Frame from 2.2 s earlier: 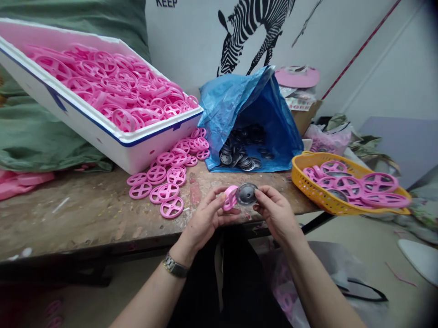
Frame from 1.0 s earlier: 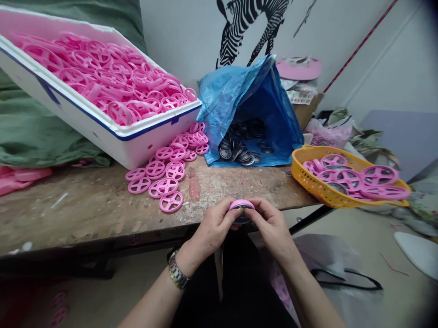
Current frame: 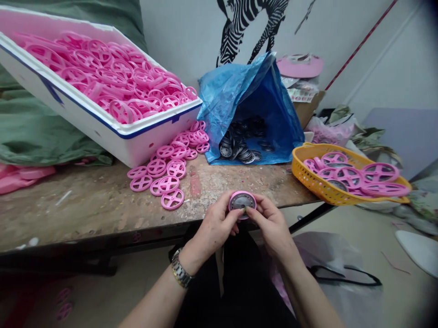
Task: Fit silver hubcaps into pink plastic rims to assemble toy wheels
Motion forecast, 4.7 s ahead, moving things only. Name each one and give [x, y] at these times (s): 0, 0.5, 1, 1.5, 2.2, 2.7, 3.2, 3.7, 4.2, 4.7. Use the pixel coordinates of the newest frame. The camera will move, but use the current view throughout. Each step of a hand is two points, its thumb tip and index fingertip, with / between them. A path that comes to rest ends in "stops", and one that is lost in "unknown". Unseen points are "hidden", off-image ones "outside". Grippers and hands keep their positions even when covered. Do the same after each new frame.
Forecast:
pink plastic rim: [172, 199] [174, 195] [209, 185] [214, 182] [221, 179] [231, 180] [234, 182] [236, 190] [248, 206] [247, 205]
silver hubcap: hidden hidden hidden [252, 156] [260, 170] [255, 180] [248, 178] [239, 185] [249, 199] [247, 211]
pink plastic rim: [169, 183] [161, 184] hidden hidden hidden [200, 187] [207, 190] stops
left hand: [241, 210]/[244, 196] [186, 193]/[179, 179] [217, 204]/[218, 188] [224, 191]/[214, 175] [227, 183]/[220, 181] [228, 188]/[229, 191] [239, 189]/[234, 174] [240, 195]/[242, 174] [249, 209]/[255, 186] [249, 205]/[251, 204]
right hand: [243, 208]/[243, 199] [398, 167]/[366, 163] [253, 172]/[252, 172] [249, 159]/[254, 152] [264, 164]/[267, 164] [263, 178]/[265, 179] [254, 179]/[251, 178] [248, 193]/[239, 190] [255, 192]/[250, 188] [250, 206]/[248, 202]

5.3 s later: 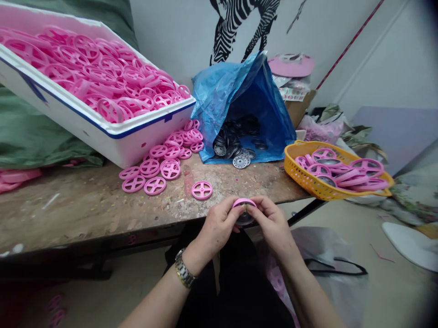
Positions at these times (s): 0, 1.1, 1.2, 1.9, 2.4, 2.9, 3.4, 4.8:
pink plastic rim: [244, 207] [245, 206] [255, 196] hidden hidden hidden hidden hidden
silver hubcap: [244, 215] [245, 207] [256, 197] hidden hidden hidden hidden hidden
pink plastic rim: [202, 190] [202, 190] [202, 190] [205, 189] [211, 190] [213, 189] [226, 192] [236, 201]
silver hubcap: [242, 160] [242, 160] [242, 160] [242, 160] [240, 161] [237, 174] [238, 191] [237, 203]
left hand: [244, 206]/[248, 208] [241, 205]/[242, 193] [241, 205]/[241, 188] [210, 195]/[201, 179] [215, 197]/[208, 173] [219, 198]/[210, 172] [224, 186]/[228, 184] [239, 208]/[238, 196]
right hand: [245, 205]/[245, 206] [246, 208]/[244, 206] [260, 197]/[258, 194] [251, 170]/[250, 169] [237, 163]/[245, 159] [240, 171]/[245, 175] [243, 188]/[246, 192] [238, 198]/[241, 200]

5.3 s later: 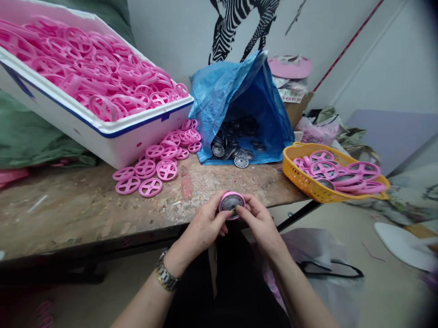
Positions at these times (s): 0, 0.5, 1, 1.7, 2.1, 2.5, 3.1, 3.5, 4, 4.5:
pink plastic rim: [232, 204] [327, 150] hidden hidden hidden hidden hidden hidden hidden hidden
silver hubcap: [232, 205] [329, 147] hidden hidden hidden hidden hidden hidden hidden hidden
pink plastic rim: [167, 169] [167, 169] [169, 168] [187, 182] [201, 186] [198, 185] [201, 180] [212, 186] [218, 183] [225, 187]
silver hubcap: [241, 160] [241, 160] [241, 160] [240, 160] [242, 162] [241, 165] [230, 168] [216, 184] [218, 188] [225, 195]
left hand: [231, 211]/[233, 193] [231, 208]/[232, 196] [183, 174]/[178, 162] [192, 185]/[194, 182] [207, 194]/[202, 174] [204, 191]/[199, 172] [206, 192]/[201, 165] [217, 195]/[216, 168] [218, 189]/[220, 186] [223, 187]/[225, 195]
right hand: [234, 207]/[234, 203] [328, 149]/[314, 151] [251, 178]/[250, 176] [237, 162]/[245, 160] [242, 164]/[246, 159] [242, 162]/[247, 160] [233, 165]/[235, 169] [217, 180]/[223, 177] [220, 187]/[219, 181] [228, 191]/[225, 193]

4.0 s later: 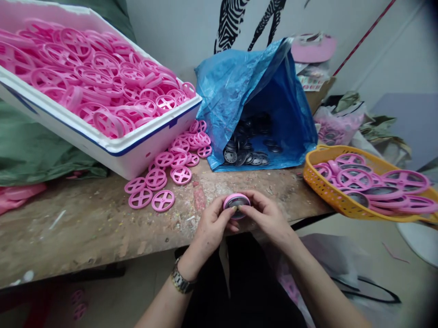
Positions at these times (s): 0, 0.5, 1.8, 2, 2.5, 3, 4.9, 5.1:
pink plastic rim: [237, 202] [248, 210] [366, 162] hidden hidden hidden hidden hidden
silver hubcap: [237, 208] [247, 218] [357, 164] hidden hidden hidden hidden hidden
pink plastic rim: [181, 175] [181, 175] [181, 175] [181, 175] [183, 174] [206, 185] [222, 201] [222, 201]
left hand: [236, 207]/[238, 201] [243, 209]/[245, 215] [241, 212]/[238, 200] [234, 210]/[235, 201] [192, 182]/[181, 174] [210, 192]/[204, 185] [225, 206]/[220, 191] [225, 207]/[220, 191]
right hand: [239, 207]/[237, 197] [249, 212]/[246, 213] [350, 174]/[341, 172] [330, 180]/[322, 173] [258, 200]/[251, 197] [261, 165]/[257, 160] [221, 158]/[219, 148] [225, 164]/[220, 154]

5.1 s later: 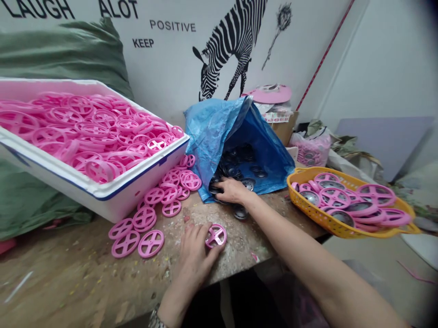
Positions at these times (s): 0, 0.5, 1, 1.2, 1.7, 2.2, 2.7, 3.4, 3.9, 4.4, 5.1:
pink plastic rim: [216, 236] [216, 238] [216, 241] [217, 242] [217, 242] [215, 243] [222, 252] [233, 263] [243, 271] [246, 277] [247, 269]
silver hubcap: hidden hidden hidden hidden [235, 192] [235, 187] [236, 230] [236, 255] [243, 271] [244, 273] [245, 262]
handful of silver hubcaps: [222, 187] [231, 205] [245, 224] stops
left hand: [219, 243]/[212, 226] [219, 243]/[212, 225] [220, 244]/[212, 224] [220, 246]/[213, 225] [221, 245]/[213, 225] [220, 246]/[211, 223] [227, 255]/[219, 225] [238, 261]/[232, 244] [241, 269]/[244, 262] [240, 263]/[244, 267] [244, 270]/[244, 247]
right hand: [216, 195]/[211, 185] [226, 209]/[216, 198] [233, 195]/[224, 185] [245, 189]/[235, 180] [237, 197]/[231, 191] [241, 186]/[238, 187] [241, 227]/[245, 229] [240, 246]/[245, 242] [247, 264]/[242, 263] [246, 264]/[243, 265] [250, 266]/[249, 255]

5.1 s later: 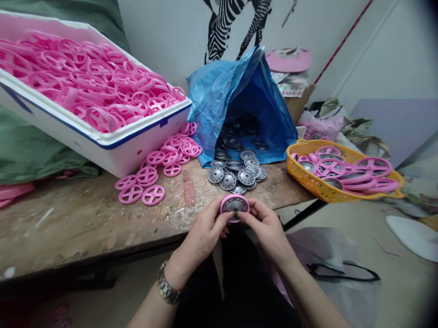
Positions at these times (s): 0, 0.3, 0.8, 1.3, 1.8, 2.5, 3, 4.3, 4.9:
pink plastic rim: [234, 207] [343, 151] hidden hidden hidden hidden hidden hidden hidden
silver hubcap: [234, 209] [343, 152] hidden hidden hidden hidden hidden hidden hidden
pink plastic rim: [153, 195] [153, 195] [154, 194] [191, 198] [194, 198] [214, 203] [218, 207] [261, 178] [326, 152]
silver hubcap: [216, 175] [216, 175] [216, 175] [215, 176] [215, 179] [219, 203] [218, 214] [262, 179] [326, 151]
pink plastic rim: [172, 169] [172, 169] [172, 169] [172, 169] [172, 169] [172, 169] [172, 169] [172, 169] [182, 175]
left hand: [232, 214]/[235, 199] [205, 203]/[208, 193] [166, 197]/[160, 194] [194, 205]/[192, 192] [199, 202]/[193, 187] [210, 200]/[221, 197] [218, 209]/[224, 209] [212, 196]/[210, 183] [181, 180]/[181, 181]
right hand: [237, 211]/[238, 205] [331, 161]/[329, 159] [242, 183]/[239, 179] [213, 174]/[219, 169] [218, 176]/[221, 179] [220, 200]/[223, 189] [219, 212]/[221, 209] [267, 179]/[267, 176] [244, 184]/[243, 178]

